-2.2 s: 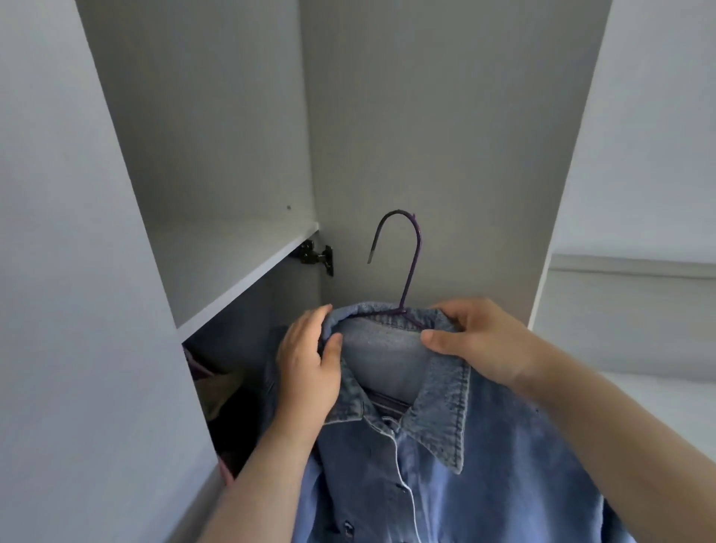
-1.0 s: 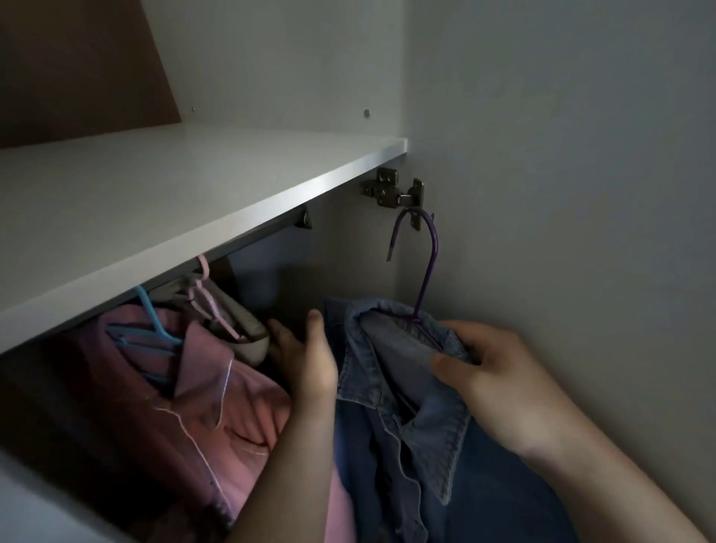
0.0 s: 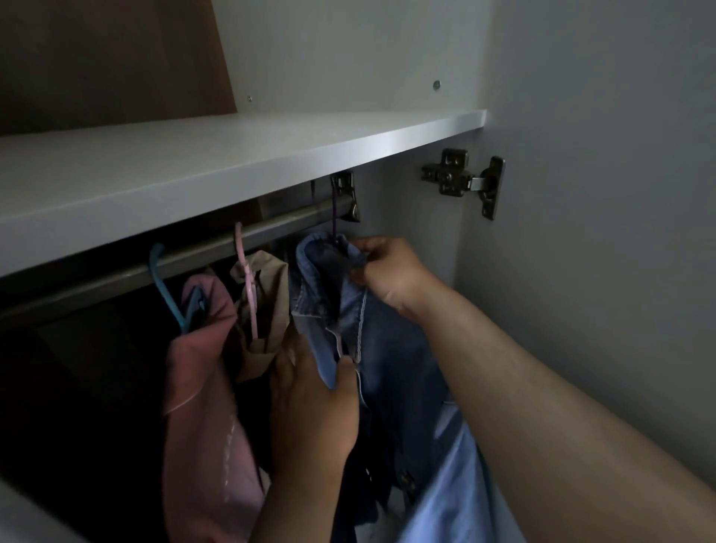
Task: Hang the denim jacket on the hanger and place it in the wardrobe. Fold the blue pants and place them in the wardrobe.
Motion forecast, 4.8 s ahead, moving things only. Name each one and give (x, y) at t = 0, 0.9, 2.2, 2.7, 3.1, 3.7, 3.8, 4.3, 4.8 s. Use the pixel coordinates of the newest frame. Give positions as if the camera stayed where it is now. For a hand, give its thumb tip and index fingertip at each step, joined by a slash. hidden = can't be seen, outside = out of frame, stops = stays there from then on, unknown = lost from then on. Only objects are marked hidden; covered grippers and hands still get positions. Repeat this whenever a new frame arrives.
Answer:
blue denim jacket on purple hanger: (394, 386) (386, 397) (413, 491) stops
left hand: (344, 358)/(306, 333) (350, 368)/(320, 331) (398, 415)/(381, 372) outside/(436, 531) outside outside unknown
right hand: (345, 264)/(336, 252) (344, 291)/(335, 279) (441, 380)/(433, 345) outside unknown

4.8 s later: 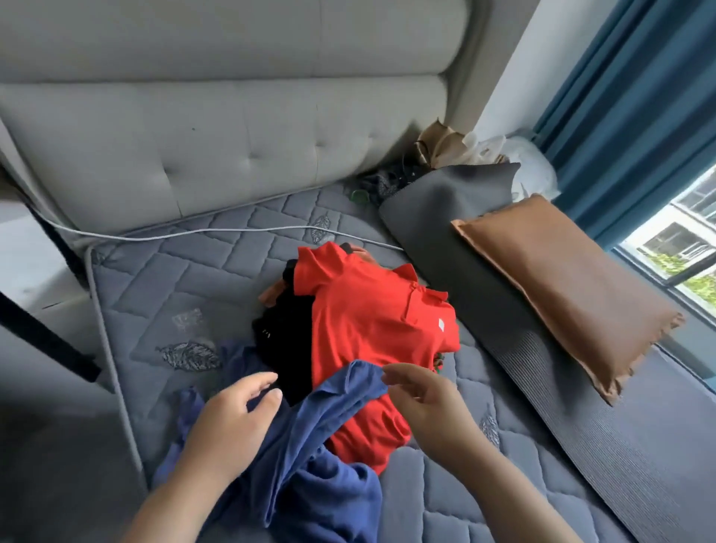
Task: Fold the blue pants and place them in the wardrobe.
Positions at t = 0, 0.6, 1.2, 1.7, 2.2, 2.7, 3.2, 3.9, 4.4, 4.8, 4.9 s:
blue pants: (315, 459) (315, 459) (315, 459) (310, 466) (308, 498) (356, 524) (332, 513) (337, 519) (329, 512) (334, 517) (347, 535)
left hand: (274, 392)/(277, 373) (282, 469)/(280, 453) (277, 481)/(257, 459) (265, 496)/(272, 500) (259, 526)/(264, 527) outside outside outside outside outside outside
right hand: (393, 392)/(379, 376) (399, 415)/(386, 416) (324, 423)/(301, 407) (320, 409)/(299, 390) (374, 425)/(375, 430) (453, 498)/(441, 500) (382, 527)/(375, 498) (385, 521)/(380, 501) (383, 517)/(379, 503) (412, 511)/(409, 517) (446, 520)/(446, 529)

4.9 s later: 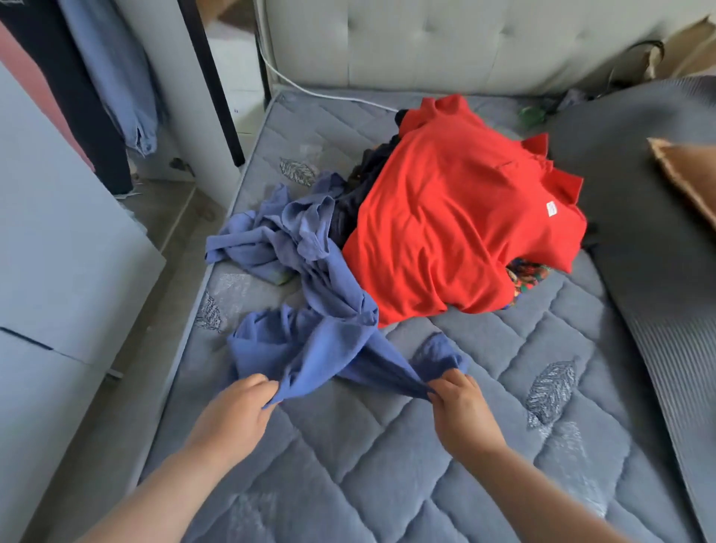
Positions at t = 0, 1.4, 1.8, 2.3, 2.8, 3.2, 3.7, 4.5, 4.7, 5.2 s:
blue pants: (336, 347) (388, 446) (380, 455) (401, 500) outside hidden hidden hidden hidden hidden
left hand: (265, 401)/(264, 410) (300, 447)/(290, 437) (336, 393)/(334, 392) (393, 395)/(393, 374) outside/(489, 501) unknown
right hand: (440, 403)/(434, 407) (469, 494)/(473, 483) (413, 428)/(401, 415) (390, 440)/(386, 403) unknown

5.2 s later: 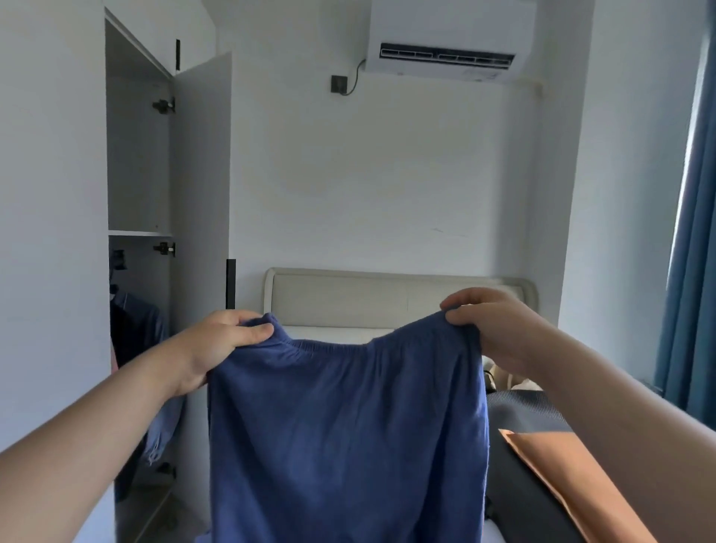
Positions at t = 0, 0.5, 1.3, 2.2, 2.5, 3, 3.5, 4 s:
blue pants: (349, 442) (352, 514) outside outside outside (340, 496) (352, 491) (315, 500)
left hand: (274, 331)/(279, 339) (292, 390)/(301, 395) outside outside (340, 459)/(350, 461) (338, 387)/(333, 368) (317, 412)/(327, 411) (330, 386)/(337, 398)
right hand: (448, 322)/(440, 313) (438, 398)/(431, 392) outside (420, 523)/(404, 514) (376, 485)/(389, 475) (379, 386)/(374, 392) (349, 372)/(344, 372) (364, 461)/(343, 453)

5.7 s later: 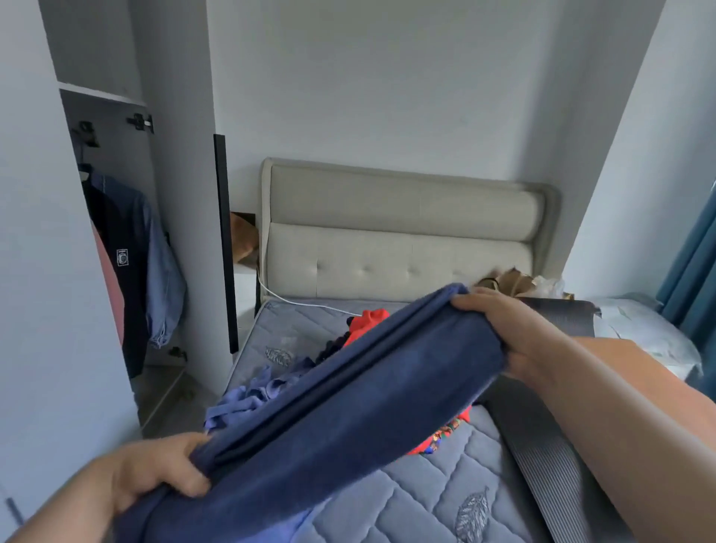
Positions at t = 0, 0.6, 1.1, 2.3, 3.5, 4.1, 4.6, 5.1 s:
blue pants: (330, 420) outside outside outside (379, 536) outside (359, 542) outside
left hand: (205, 510)/(243, 484) (310, 509)/(311, 503) (317, 542)/(300, 534) outside outside outside/(310, 539) outside outside
right hand: (447, 301)/(439, 301) (496, 534)/(489, 522) (508, 540)/(508, 542) (481, 522)/(482, 518) (521, 475)/(517, 483) (520, 519)/(522, 528) (494, 515)/(493, 528) (429, 519)/(434, 534)

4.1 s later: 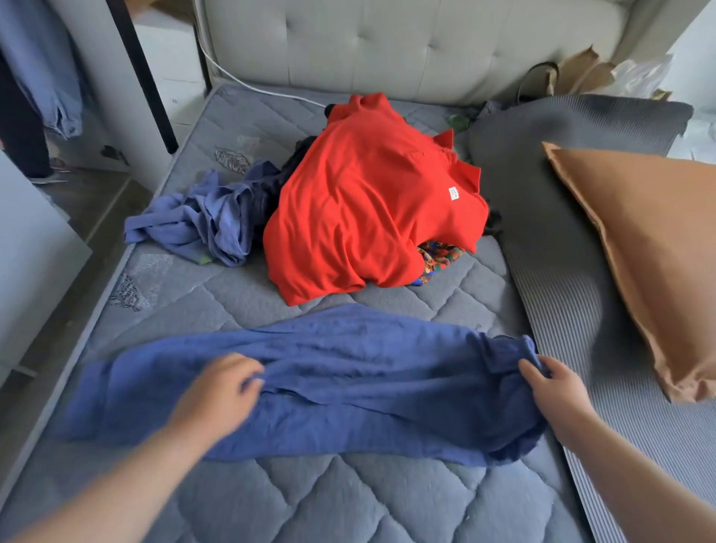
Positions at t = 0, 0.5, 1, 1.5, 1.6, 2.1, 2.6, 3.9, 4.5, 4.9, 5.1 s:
blue pants: (324, 386) (316, 378) (284, 392) (255, 389) (242, 390) (232, 397) (228, 399) (282, 409) (264, 399) (259, 397) (266, 399)
left hand: (251, 381)/(253, 372) (330, 402)/(331, 411) (157, 405)/(128, 405) (59, 411)/(61, 425) (65, 405)/(53, 404) (170, 377)/(171, 371) (138, 373)/(117, 387) (274, 342)/(317, 363) (220, 361)/(232, 326) (226, 373)/(213, 370) (232, 381)/(229, 382)
right hand: (521, 365)/(522, 375) (489, 360)/(485, 373) (407, 359)/(409, 373) (272, 355)/(286, 366) (232, 356)/(251, 363) (266, 372)/(256, 359) (326, 370)/(339, 385) (314, 402)/(303, 363) (317, 394)/(322, 387) (287, 384)/(298, 385) (299, 379)/(295, 372)

